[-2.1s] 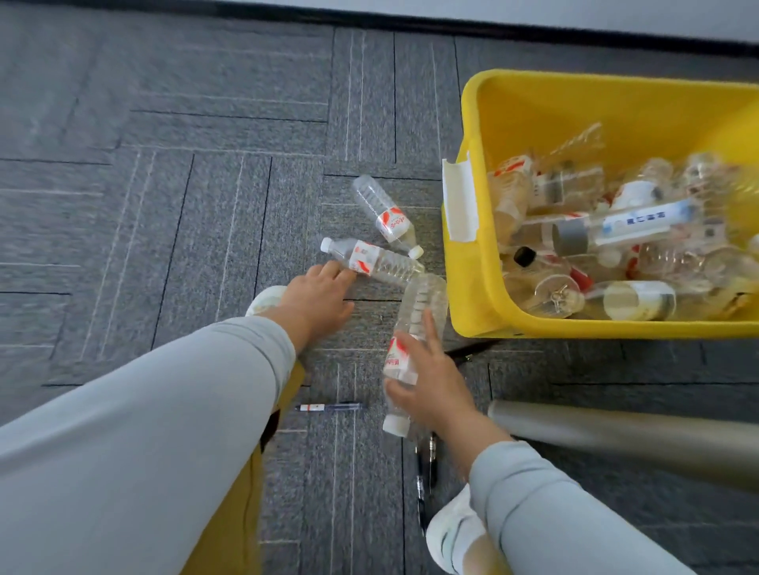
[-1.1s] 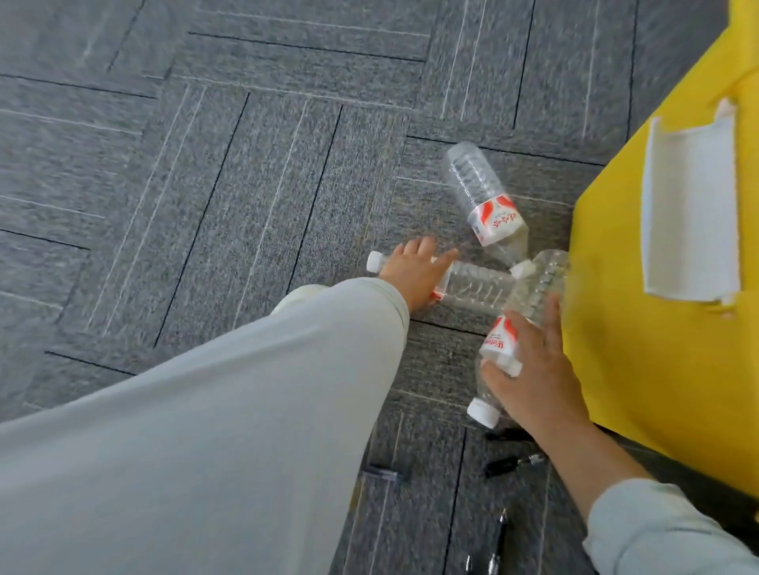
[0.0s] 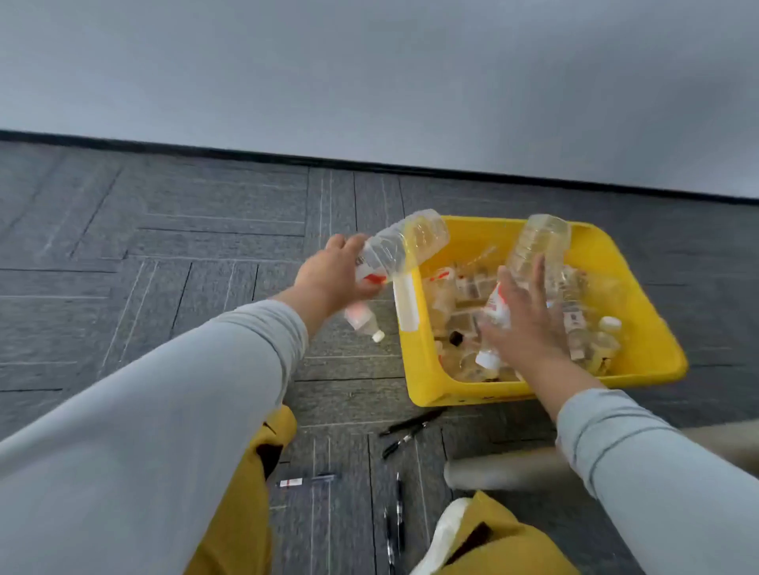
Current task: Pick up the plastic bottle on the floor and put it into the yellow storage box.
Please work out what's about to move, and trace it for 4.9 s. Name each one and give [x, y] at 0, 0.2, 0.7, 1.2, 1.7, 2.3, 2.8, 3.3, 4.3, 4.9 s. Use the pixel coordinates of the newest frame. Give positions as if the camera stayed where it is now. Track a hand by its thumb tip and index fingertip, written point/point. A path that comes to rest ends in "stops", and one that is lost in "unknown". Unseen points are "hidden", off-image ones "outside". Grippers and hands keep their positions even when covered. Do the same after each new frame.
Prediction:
clear plastic bottle with red label: [522, 285] [551, 320] [548, 332] stops
clear plastic bottle with red label: [395, 250] [479, 248] [503, 314] stops
clear plastic bottle with red label: [359, 317] [359, 317] [359, 317] [359, 317] [359, 317] [349, 302] [359, 310] [349, 321] [519, 276] [519, 276]
left hand: [383, 279]/[364, 235] [477, 280]/[449, 231] [587, 270]/[549, 219] [403, 268]/[384, 244] [309, 294]/[295, 279] [295, 312]/[284, 304] [311, 320]/[301, 310] [297, 319]/[287, 308] [394, 365]/[381, 328] [335, 459]/[336, 440]
right hand: [480, 316]/[499, 265] [557, 316]/[579, 265] [606, 351]/[640, 298] [449, 327]/[466, 281] [350, 332]/[356, 301] [345, 321]/[358, 302] [354, 332]/[369, 316] [343, 334]/[357, 314] [478, 402]/[506, 364] [417, 497]/[417, 486]

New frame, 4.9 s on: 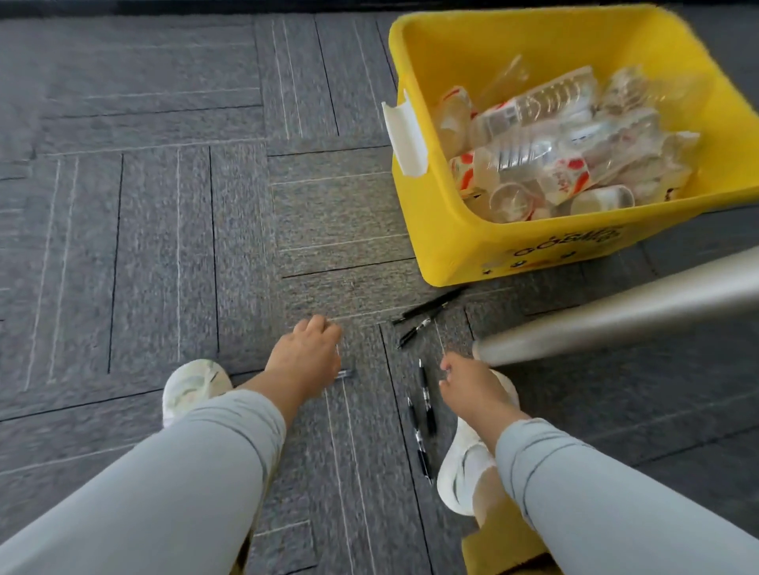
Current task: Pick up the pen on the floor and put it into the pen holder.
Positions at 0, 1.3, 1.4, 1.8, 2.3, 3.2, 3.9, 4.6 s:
blue pen with clear barrel: [340, 375] [335, 371] [339, 362] [334, 346] [334, 337] [428, 311] [403, 339] [394, 362]
bunch of black pens: [423, 418] [415, 407] [418, 393] [435, 345] [436, 345] [461, 356] [456, 360] [469, 351]
black pen with silver band: [422, 325] [422, 325] [422, 325] [422, 325] [426, 340] [455, 353] [450, 357] [461, 351]
slim black pens: [429, 305] [429, 305] [429, 305] [429, 305] [429, 305] [442, 300] [413, 329] [407, 352]
left hand: [337, 349]/[335, 330] [321, 372]/[324, 362] [324, 364]/[327, 361] [329, 350]/[324, 353] [332, 340]/[326, 346] [419, 316]/[424, 298] [396, 340]/[396, 334] [392, 365]/[385, 361]
right hand: [444, 379]/[442, 368] [402, 397]/[411, 395] [406, 377]/[414, 378] [416, 331]/[427, 339] [418, 337]/[426, 342] [453, 337]/[450, 346] [445, 336]/[442, 345] [459, 331]/[459, 340]

